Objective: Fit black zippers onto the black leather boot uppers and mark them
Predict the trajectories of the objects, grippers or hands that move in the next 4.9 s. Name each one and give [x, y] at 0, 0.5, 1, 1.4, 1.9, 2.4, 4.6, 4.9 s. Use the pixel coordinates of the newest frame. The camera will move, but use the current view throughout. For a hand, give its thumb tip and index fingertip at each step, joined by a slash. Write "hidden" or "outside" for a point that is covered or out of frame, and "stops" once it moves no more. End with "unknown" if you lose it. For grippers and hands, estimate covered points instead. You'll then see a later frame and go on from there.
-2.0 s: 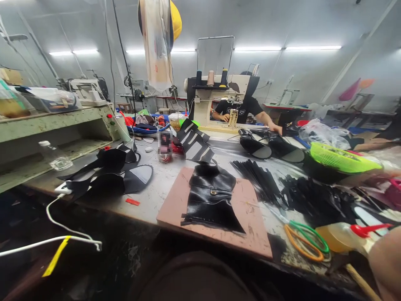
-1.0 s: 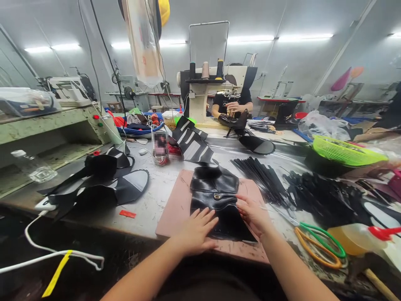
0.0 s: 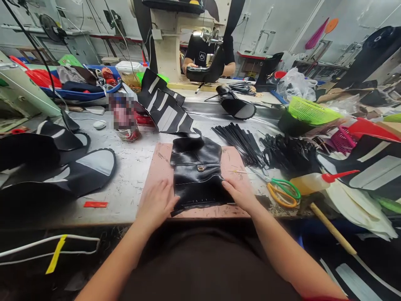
black leather boot upper with buckle: [198, 176] [199, 176] [202, 176] [202, 176] [202, 176] [202, 176] [226, 202] [196, 205]
left hand: [177, 197]/[172, 185] [230, 223]/[227, 224] [231, 211]/[225, 218] [228, 213]/[223, 220] [226, 215]/[222, 221] [226, 216]/[222, 221] [148, 162]/[152, 159] [166, 177]/[164, 175]
right hand: [224, 182]/[221, 185] [228, 206]/[228, 194] [233, 213]/[232, 214] [233, 212]/[231, 216] stops

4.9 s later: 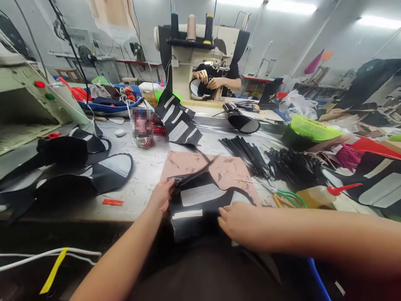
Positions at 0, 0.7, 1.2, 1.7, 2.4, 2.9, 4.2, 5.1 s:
black leather boot upper with buckle: [207, 205] [211, 194] [209, 194] [209, 193] [207, 198] [207, 200] stops
left hand: [179, 178]/[178, 177] [180, 182]/[182, 182] [183, 185]/[185, 186] [185, 186]/[187, 188] [187, 197]/[188, 203] [187, 205]/[180, 214] [184, 227]/[185, 230] [182, 225]/[187, 225]
right hand: [234, 230]/[223, 222] [240, 226]/[228, 214] [213, 191]/[210, 199] [208, 224]/[206, 222] [196, 221]/[194, 224] [193, 215]/[201, 219] [197, 215]/[204, 219] [192, 215]/[200, 216]

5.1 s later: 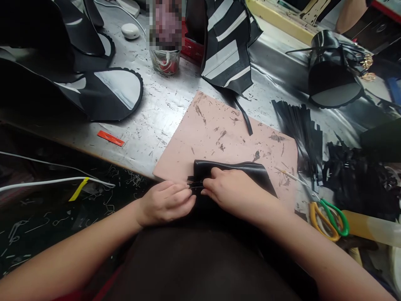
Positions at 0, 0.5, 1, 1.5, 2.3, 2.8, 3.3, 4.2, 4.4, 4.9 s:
left hand: [188, 197]/[195, 201] [190, 198]/[192, 201] [190, 197]/[190, 201] [190, 196]/[189, 200] [191, 198]/[203, 189] [195, 208]/[208, 197] [198, 200]/[201, 199] [216, 206]/[222, 195] [217, 207]/[218, 197] [222, 208]/[226, 192]
right hand: [203, 189]/[211, 192] [203, 187]/[213, 192] [204, 187]/[213, 191] [214, 194]/[222, 193] [214, 183]/[220, 189] [219, 188]/[228, 187] [235, 189]/[235, 192] [232, 187]/[233, 190] [236, 194]/[240, 191] [248, 189]/[257, 191]

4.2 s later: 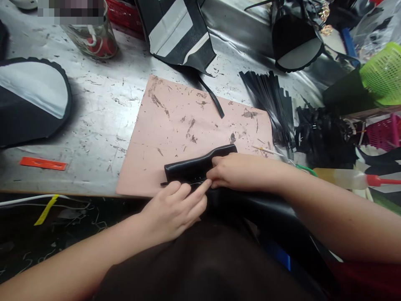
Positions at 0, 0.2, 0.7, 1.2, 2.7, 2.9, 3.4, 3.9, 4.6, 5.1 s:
black leather boot upper with buckle: [216, 188] [217, 188] [218, 185] [218, 177] [227, 177] [226, 178] [226, 175] [216, 187] [218, 184] [219, 184]
thin white and yellow marking pen: [266, 150] [266, 150] [266, 150] [266, 150] [266, 150] [266, 150] [263, 146] outside [220, 192] [217, 192]
left hand: [198, 210]/[203, 196] [200, 210]/[199, 199] [206, 209]/[206, 192] [216, 204]/[220, 185] [229, 194]/[235, 183] [229, 195]/[234, 183] [227, 203]/[236, 183] [197, 222]/[202, 197] [191, 218]/[200, 198] [191, 219]/[200, 198]
right hand: [211, 185]/[213, 186] [216, 192]/[221, 185] [227, 182]/[236, 182] [227, 177]/[237, 178] [249, 173]/[254, 177] [245, 171]/[254, 176] [275, 151]/[267, 146] [360, 231]/[317, 216] [207, 191]/[203, 194] [205, 192]/[201, 195]

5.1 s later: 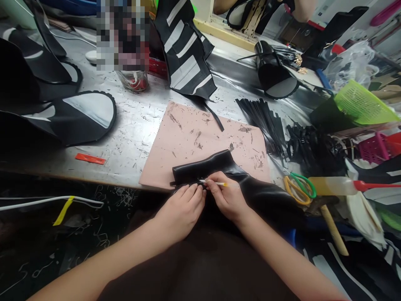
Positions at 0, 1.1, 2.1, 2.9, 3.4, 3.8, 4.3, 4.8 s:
black leather boot upper with buckle: [221, 179] [221, 178] [221, 178] [221, 177] [220, 178] [220, 177] [220, 179] [223, 187]
thin white and yellow marking pen: [219, 183] [224, 182] [224, 182] [223, 180] [223, 181] [224, 181] [239, 189] [253, 154]
left hand: [198, 207]/[205, 192] [198, 206]/[206, 192] [197, 207]/[206, 192] [199, 206]/[205, 192] [198, 207]/[205, 192] [198, 207]/[206, 192] [200, 207]/[206, 194] [182, 182]/[176, 181]
right hand: [209, 181]/[206, 185] [214, 179]/[211, 182] [215, 179]/[212, 183] [213, 178]/[209, 181] [213, 178]/[210, 182] [214, 179]/[211, 183] [227, 185]/[222, 190] [246, 157]/[245, 153]

